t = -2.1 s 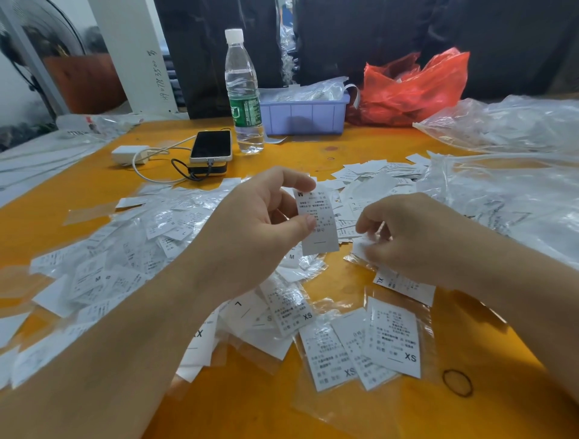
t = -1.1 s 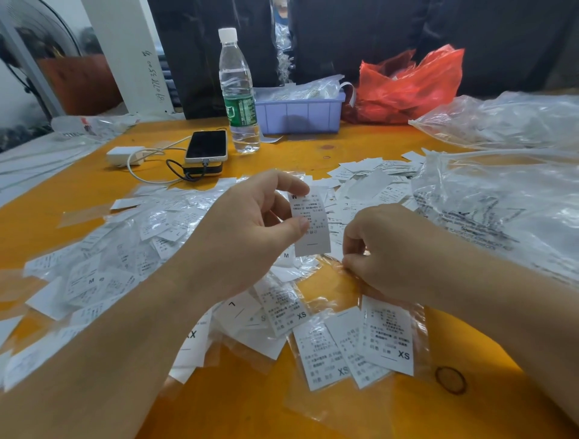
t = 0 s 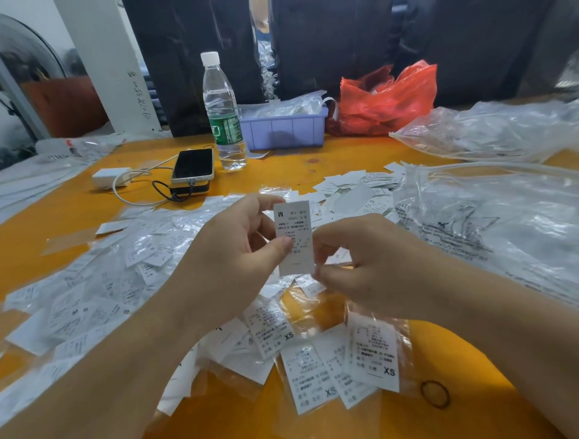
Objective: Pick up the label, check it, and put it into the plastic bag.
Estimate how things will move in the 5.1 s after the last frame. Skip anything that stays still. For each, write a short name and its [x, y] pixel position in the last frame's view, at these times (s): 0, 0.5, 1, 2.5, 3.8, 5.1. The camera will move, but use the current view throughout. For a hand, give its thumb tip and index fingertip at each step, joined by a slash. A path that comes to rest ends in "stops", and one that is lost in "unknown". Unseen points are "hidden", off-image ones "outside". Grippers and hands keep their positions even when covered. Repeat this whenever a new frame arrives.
white size M label: [294, 238] [318, 250] [326, 260] [295, 254] [298, 259] [304, 238]
small clear plastic bag: hidden hidden hidden [314, 230] [311, 225] [353, 180]
left hand: [291, 237]/[293, 205] [308, 243]/[325, 244] [317, 252]/[341, 249] [297, 225]/[309, 235] [319, 237]/[316, 244] [297, 226]/[312, 242]
right hand: [309, 263]/[296, 257] [480, 233]/[449, 217] [502, 247]/[476, 224] [310, 240]/[308, 204] [328, 237]/[320, 218] [337, 213]/[324, 213]

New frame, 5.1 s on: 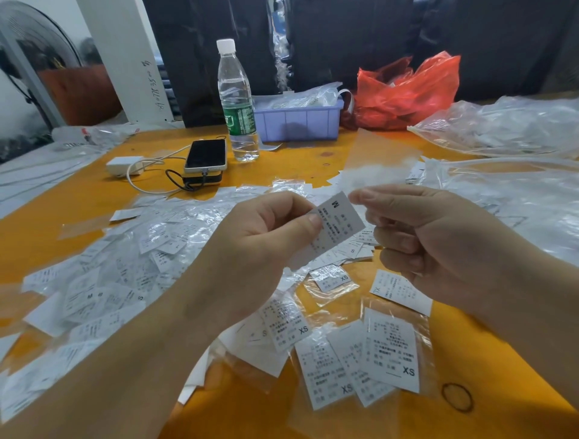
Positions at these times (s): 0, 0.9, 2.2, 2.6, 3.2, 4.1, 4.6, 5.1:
white size M label: [325, 229] [323, 235] [330, 246] [315, 235] [318, 244] [315, 228] [322, 236] [312, 221]
small clear plastic bag: [378, 170] [372, 182] [362, 203] [359, 204] [361, 188] [367, 182] [360, 184] [361, 192]
left hand: [318, 216]/[332, 234] [318, 216]/[326, 239] [331, 228]/[339, 245] [313, 217]/[317, 239] [313, 222]/[318, 244] [311, 211]/[328, 230] [319, 218]/[331, 234] [308, 204]/[325, 221]
right hand: [360, 205]/[344, 204] [357, 200]/[352, 218] [357, 192]/[350, 227] [354, 196]/[342, 230] [350, 198]/[344, 229] [347, 198]/[357, 235] [344, 207]/[355, 242] [337, 216]/[347, 250]

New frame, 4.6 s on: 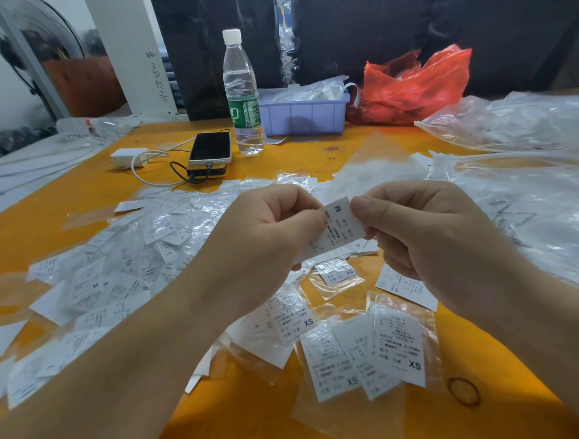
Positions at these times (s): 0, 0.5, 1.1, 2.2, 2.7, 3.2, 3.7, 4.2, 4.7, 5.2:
white size M label: [329, 228] [321, 213] [324, 229] [358, 194] [376, 204] [343, 213] [354, 322] [339, 334] stops
small clear plastic bag: [371, 175] [372, 183] [361, 200] [364, 188] [376, 197] [345, 209] [354, 320] [339, 333] stops
left hand: [327, 210]/[339, 226] [316, 195]/[333, 213] [346, 213]/[344, 208] [322, 201]/[338, 219] [327, 202]/[334, 218] [319, 208]/[328, 230] [337, 299]/[329, 298] [363, 306]/[374, 282] [316, 258]/[316, 218] [315, 258]/[318, 237]
right hand: [354, 198]/[364, 234] [346, 207]/[356, 241] [337, 223]/[346, 261] [359, 210]/[355, 237] [342, 229]/[339, 251] [355, 213]/[358, 229] [343, 233]/[340, 239] [346, 227]/[342, 235] [336, 260]/[332, 246] [331, 262]/[324, 259]

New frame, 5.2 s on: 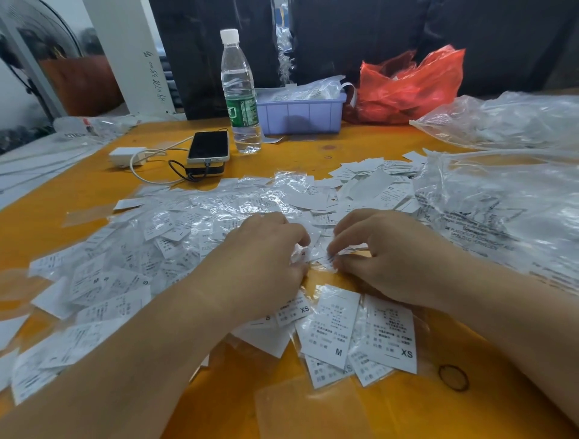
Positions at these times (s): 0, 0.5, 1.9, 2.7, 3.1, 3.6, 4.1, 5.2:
white size L label: hidden hidden [334, 232] [331, 233] [335, 230] [326, 239] [342, 249] [344, 259]
white size XXL label: hidden hidden hidden hidden [328, 249] [315, 230] [322, 242] [328, 235]
left hand: [311, 253]/[315, 233] [315, 243]/[321, 229] [316, 222]/[317, 237] [319, 222]/[317, 242] [322, 233]/[330, 228] [299, 209]/[314, 215] [313, 231]/[336, 227] [319, 216]/[325, 193]
right hand: [327, 257]/[320, 254] [328, 249]/[325, 239] [350, 194]/[351, 211] [341, 200]/[330, 209] [351, 215]/[341, 210] [343, 237]/[337, 236] [344, 228]/[339, 226] [351, 225]/[320, 209]

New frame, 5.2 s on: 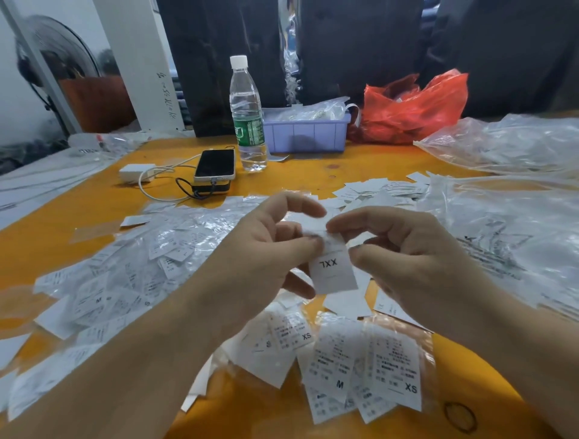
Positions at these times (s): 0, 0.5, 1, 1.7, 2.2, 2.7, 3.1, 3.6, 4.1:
white size XXL label: [330, 261] [317, 220] [338, 229] [291, 215] [313, 227] [320, 221] [308, 223] [287, 199] [300, 207]
small clear plastic bag: hidden [359, 261] [351, 269] [349, 213] [362, 220] [341, 247] [351, 250] [360, 251] [350, 255]
left hand: [322, 241]/[328, 219] [357, 254]/[352, 225] [347, 252]/[347, 263] [312, 216]/[311, 231] [337, 233]/[335, 249] [340, 225]/[342, 246] [343, 234]/[333, 236] [304, 221]/[298, 182] [313, 221]/[320, 218]
right hand: [353, 252]/[322, 235] [395, 182]/[333, 201] [374, 203]/[322, 201] [359, 237]/[348, 231] [346, 247]/[347, 254] [343, 257]/[328, 252] [329, 249]/[322, 238] [342, 236]/[343, 252] [342, 257]/[329, 222]

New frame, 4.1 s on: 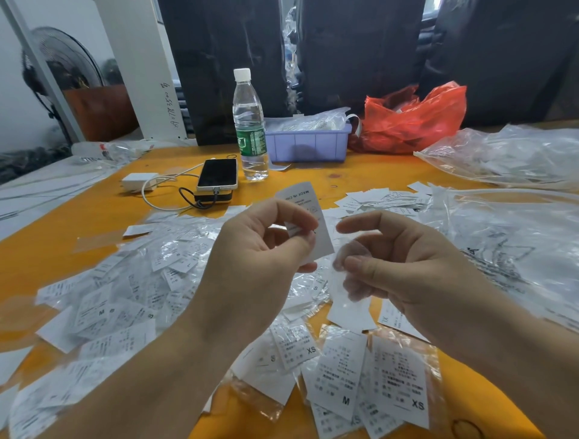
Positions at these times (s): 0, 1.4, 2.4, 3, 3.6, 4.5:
white size XXL label: [305, 221] [321, 247] [315, 243] [326, 282] [327, 288] [326, 288]
small clear plastic bag: [355, 269] [361, 250] [381, 240] [374, 232] [373, 241] [365, 251]
left hand: [318, 234]/[325, 232] [341, 253]/[339, 260] [306, 240]/[330, 238] [331, 258]/[330, 275] [334, 270]/[339, 286] [349, 258]/[351, 268]
right hand: [347, 271]/[334, 235] [330, 262]/[337, 233] [355, 247]/[353, 214] [356, 249]/[357, 211] [343, 264]/[349, 219] [350, 263]/[341, 240]

